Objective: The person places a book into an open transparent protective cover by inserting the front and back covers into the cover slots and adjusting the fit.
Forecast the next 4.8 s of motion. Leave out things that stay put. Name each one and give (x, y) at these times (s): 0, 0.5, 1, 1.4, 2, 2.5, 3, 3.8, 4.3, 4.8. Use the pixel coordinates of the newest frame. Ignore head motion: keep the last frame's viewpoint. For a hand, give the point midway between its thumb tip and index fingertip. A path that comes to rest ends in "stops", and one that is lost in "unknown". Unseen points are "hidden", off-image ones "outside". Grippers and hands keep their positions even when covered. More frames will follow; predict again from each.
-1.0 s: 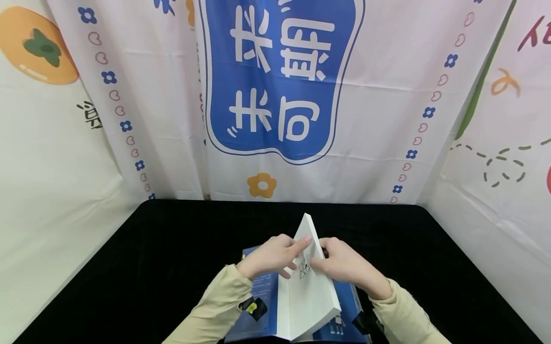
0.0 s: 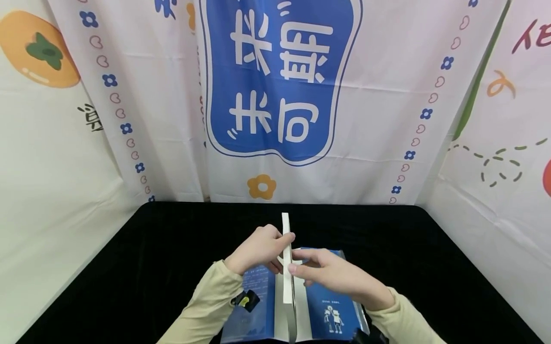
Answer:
left hand: (286, 246) (283, 245) (281, 243) (274, 244) (247, 255) (235, 264) (231, 271) (267, 270) (285, 270) (285, 268)
right hand: (280, 256) (309, 276) (313, 284) (310, 283) (311, 286) (310, 285) (308, 281) (310, 264) (315, 258) (315, 256)

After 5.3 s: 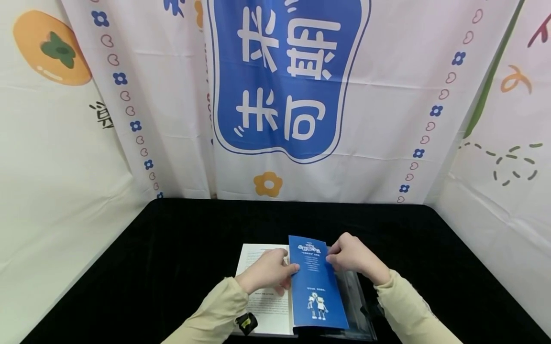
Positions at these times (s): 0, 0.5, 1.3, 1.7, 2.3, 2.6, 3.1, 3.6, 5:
blue paperback book: (294, 288) (292, 289) (288, 295) (288, 298) (289, 295) (289, 296) (289, 297) (289, 296) (293, 288)
transparent book cover: (356, 310) (356, 310) (356, 310) (356, 310) (342, 313) (348, 315) (356, 314) (352, 314) (362, 317)
left hand: (287, 260) (288, 269) (288, 263) (288, 268) (284, 266) (284, 267) (283, 266) (281, 265) (305, 242)
right hand: (319, 259) (321, 260) (309, 263) (307, 261) (314, 284) (320, 284) (321, 287) stops

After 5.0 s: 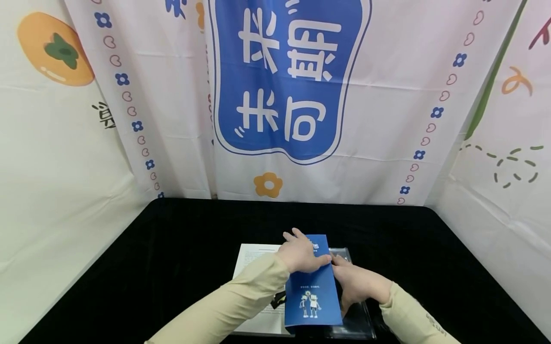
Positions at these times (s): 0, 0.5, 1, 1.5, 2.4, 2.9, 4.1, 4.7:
left hand: (304, 243) (307, 243) (310, 241) (304, 245) (302, 259) (303, 266) (300, 272) (299, 273)

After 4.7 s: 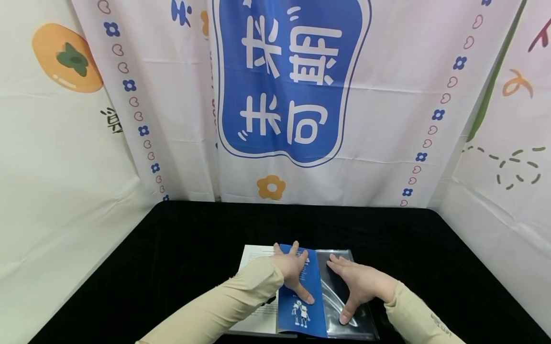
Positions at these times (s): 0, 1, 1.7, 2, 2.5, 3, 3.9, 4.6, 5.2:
left hand: (302, 274) (302, 268) (284, 261) (284, 265) stops

